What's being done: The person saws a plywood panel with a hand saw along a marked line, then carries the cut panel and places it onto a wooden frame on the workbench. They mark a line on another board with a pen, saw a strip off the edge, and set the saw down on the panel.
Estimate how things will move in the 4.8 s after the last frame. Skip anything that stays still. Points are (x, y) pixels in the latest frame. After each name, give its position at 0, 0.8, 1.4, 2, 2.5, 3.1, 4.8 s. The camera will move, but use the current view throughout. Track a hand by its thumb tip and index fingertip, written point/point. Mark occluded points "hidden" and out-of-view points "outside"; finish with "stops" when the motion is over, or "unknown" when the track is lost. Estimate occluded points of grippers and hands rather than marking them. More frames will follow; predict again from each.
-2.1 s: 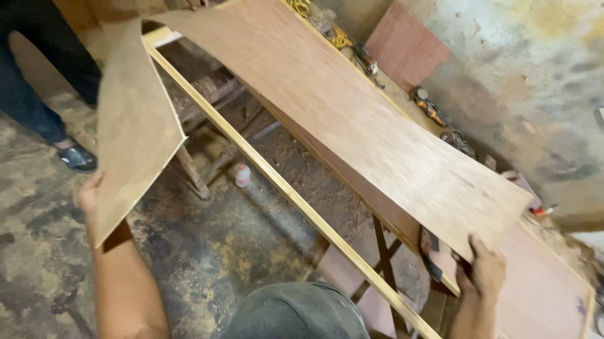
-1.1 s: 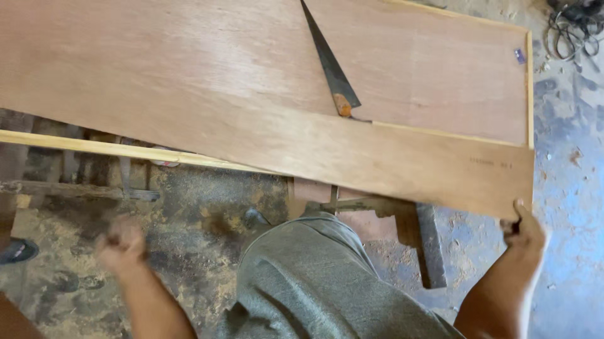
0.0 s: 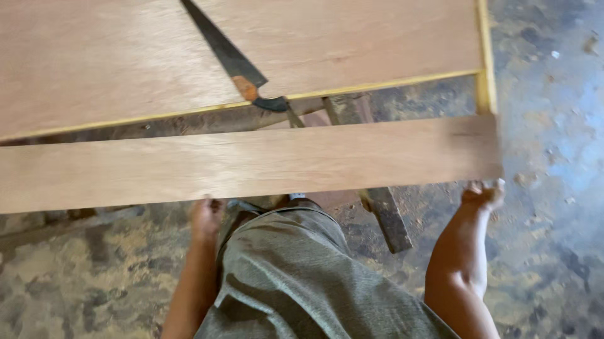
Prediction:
long plywood strip with printed stamp: (236, 165) (204, 182) (249, 171) (296, 153) (308, 153) (292, 166) (235, 168)
hand saw with orange and black handle: (231, 58) (238, 58) (456, 257) (391, 215) outside (450, 231) (395, 294)
left hand: (206, 184)/(209, 185) (230, 193)/(245, 196) (203, 199)/(215, 197) (193, 185)/(201, 185) (186, 189)/(195, 186) (295, 194)/(300, 195) (74, 178)/(66, 187)
right hand: (499, 165)/(493, 170) (247, 107)/(245, 74) (433, 279)/(428, 283) (416, 261)/(413, 259) outside (456, 268)/(452, 272) (387, 322)/(378, 322)

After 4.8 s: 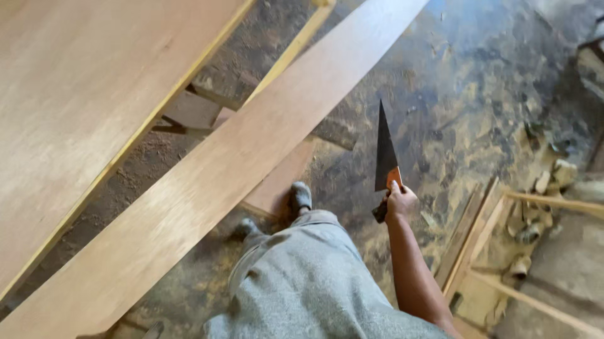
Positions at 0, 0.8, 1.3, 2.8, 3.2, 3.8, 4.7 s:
long plywood strip with printed stamp: (193, 193) (80, 238) (80, 178) hidden (128, 196) outside (76, 255)
hand saw with orange and black handle: (386, 160) (359, 174) (343, 198) (377, 136) (337, 104) (283, 137) (186, 172)
left hand: (62, 315)/(65, 331) (45, 282)/(28, 280) (80, 186)/(74, 180) unknown
right hand: (395, 178)/(390, 185) (370, 213)/(367, 223) (391, 264)/(388, 261) (363, 133)/(352, 135) (321, 113)/(320, 111) (282, 109)/(281, 124) (188, 215)/(192, 214)

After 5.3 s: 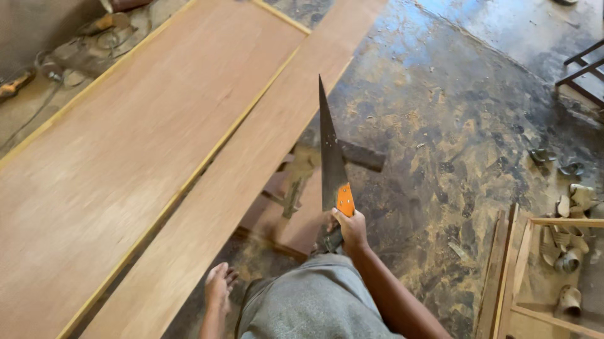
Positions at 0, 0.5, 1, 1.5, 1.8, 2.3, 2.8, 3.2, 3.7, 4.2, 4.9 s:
long plywood strip with printed stamp: (226, 184) (270, 129) (296, 91) (308, 47) (308, 47) (297, 43) (299, 34) (299, 49) (301, 62) (291, 9) (289, 31)
hand saw with orange and black handle: (333, 165) (398, 137) (375, 105) (361, 78) (266, 33) (294, 40) stops
left hand: (225, 259)/(228, 258) (242, 179)/(250, 189) (234, 190)/(237, 185) unknown
right hand: (334, 211)/(334, 213) (431, 174)/(431, 176) (427, 116)/(429, 113) (396, 44)/(389, 48) (320, 16)/(310, 7) outside (321, 11)/(322, 6) outside (320, 14)/(321, 9) (293, 18)/(276, 10) (304, 32)/(290, 17)

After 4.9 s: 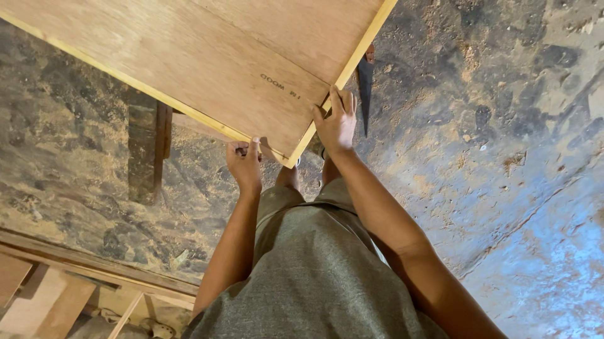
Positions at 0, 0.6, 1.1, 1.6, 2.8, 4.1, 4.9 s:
long plywood strip with printed stamp: (179, 57) (168, 74) (179, 77) (193, 88) (182, 91) (207, 107) (262, 126)
left hand: (256, 128)/(248, 136) (259, 136)/(247, 143) (258, 135)/(240, 131) (258, 136)/(245, 136) (257, 131)/(252, 103) (259, 133)/(234, 127) (278, 134)/(239, 131)
right hand: (307, 98)/(331, 68) (301, 91)/(314, 88) (305, 85)/(316, 74) (297, 93)/(309, 78) (290, 104)/(306, 84) (296, 97)/(296, 65) (302, 101)/(307, 75)

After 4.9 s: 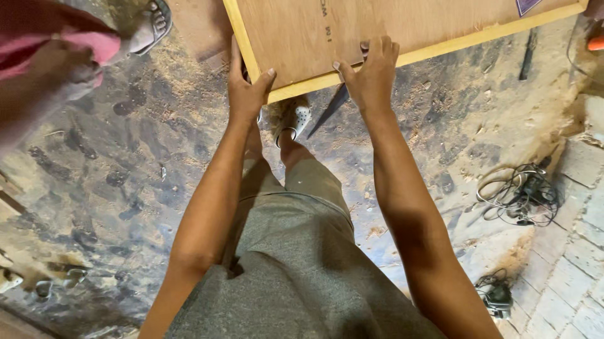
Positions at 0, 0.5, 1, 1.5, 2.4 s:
long plywood strip with printed stamp: (297, 33) (296, 37) (299, 28) (295, 30) outside
left hand: (275, 64)/(237, 19) (274, 53)/(255, 18) (274, 56)/(245, 16) (270, 62)/(240, 16) (273, 66)/(250, 24)
right hand: (329, 55)/(360, 35) (338, 48)/(358, 35) (342, 43)/(361, 42) (335, 52)/(356, 50) (337, 61)/(346, 39)

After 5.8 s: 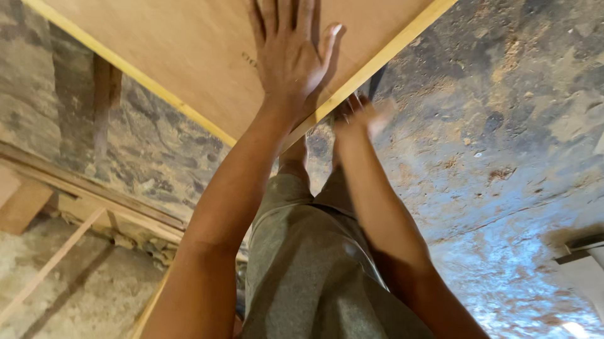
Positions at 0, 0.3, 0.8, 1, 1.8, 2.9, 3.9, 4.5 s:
long plywood strip with printed stamp: (179, 42) (191, 68) (94, 67) (94, 67) (94, 67) (94, 67) (94, 67) hidden
hand saw with orange and black handle: (377, 82) (377, 82) (377, 82) (377, 82) (377, 82) (377, 82) (377, 82) (389, 59)
right hand: (396, 63)/(360, 39) (380, 43)/(356, 32) (297, 50)/(316, 35) (290, 50)/(308, 43) (289, 79)/(310, 60) (32, 56)/outside (190, 149)/(189, 128) (403, 9)/(422, 6)

